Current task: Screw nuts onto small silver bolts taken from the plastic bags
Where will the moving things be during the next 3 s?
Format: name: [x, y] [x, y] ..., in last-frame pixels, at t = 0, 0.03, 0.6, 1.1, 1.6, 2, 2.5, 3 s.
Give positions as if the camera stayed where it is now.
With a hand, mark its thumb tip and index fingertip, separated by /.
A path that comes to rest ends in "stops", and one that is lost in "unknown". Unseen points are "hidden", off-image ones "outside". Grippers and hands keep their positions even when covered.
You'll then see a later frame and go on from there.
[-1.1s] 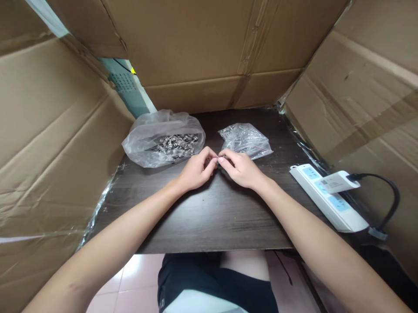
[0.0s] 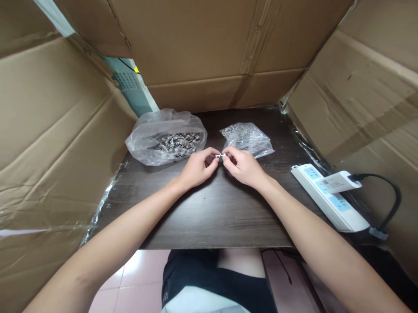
left hand: [220, 160]/[221, 158] [220, 160]/[221, 158] [220, 161]/[222, 161] [221, 161]/[224, 161] [221, 161]/[223, 161] [221, 161]/[223, 161] [221, 163]/[221, 164] [222, 164]/[217, 169]
right hand: [224, 158]/[222, 159] [224, 157]/[222, 159] [225, 157]/[229, 170] [225, 154]/[229, 166] [225, 153]/[229, 167] [226, 155]/[229, 164] [223, 159]/[227, 166] [226, 151]/[234, 167]

